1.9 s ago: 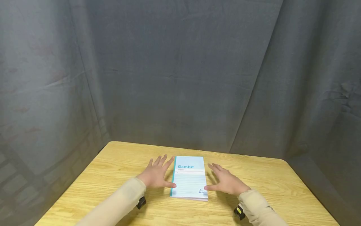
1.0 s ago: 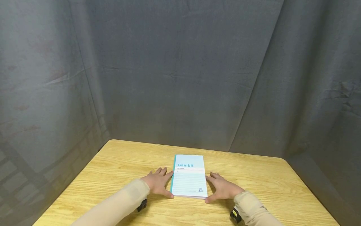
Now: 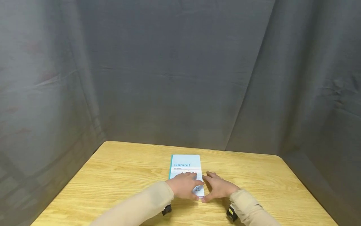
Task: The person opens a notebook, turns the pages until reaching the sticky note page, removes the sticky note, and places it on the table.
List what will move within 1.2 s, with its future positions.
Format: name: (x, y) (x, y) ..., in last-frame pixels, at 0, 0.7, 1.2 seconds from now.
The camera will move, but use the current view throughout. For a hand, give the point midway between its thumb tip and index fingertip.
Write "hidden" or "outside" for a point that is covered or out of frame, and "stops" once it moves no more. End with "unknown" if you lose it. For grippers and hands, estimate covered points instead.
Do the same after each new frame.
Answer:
left hand: (204, 195) (205, 193) (195, 173)

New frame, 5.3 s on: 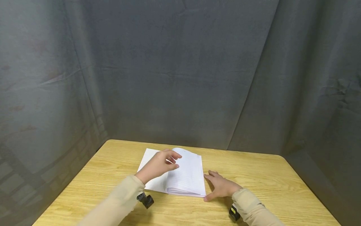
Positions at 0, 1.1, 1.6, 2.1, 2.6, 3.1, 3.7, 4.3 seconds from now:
left hand: (181, 164) (193, 195) (192, 195) (192, 194) (190, 192) (192, 189) (189, 193) (187, 178)

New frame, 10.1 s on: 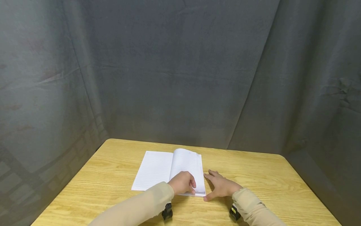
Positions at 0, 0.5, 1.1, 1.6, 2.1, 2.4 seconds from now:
left hand: (196, 194) (197, 189) (194, 193) (195, 189) (188, 174) (177, 168)

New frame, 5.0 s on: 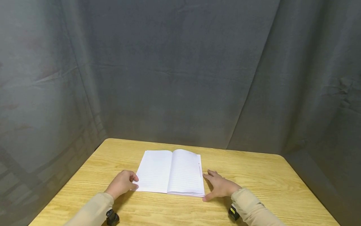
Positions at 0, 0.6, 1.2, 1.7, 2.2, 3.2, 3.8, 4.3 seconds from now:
left hand: (137, 187) (159, 168) (199, 188) (198, 194) (199, 189) (197, 186) (189, 174) (172, 166)

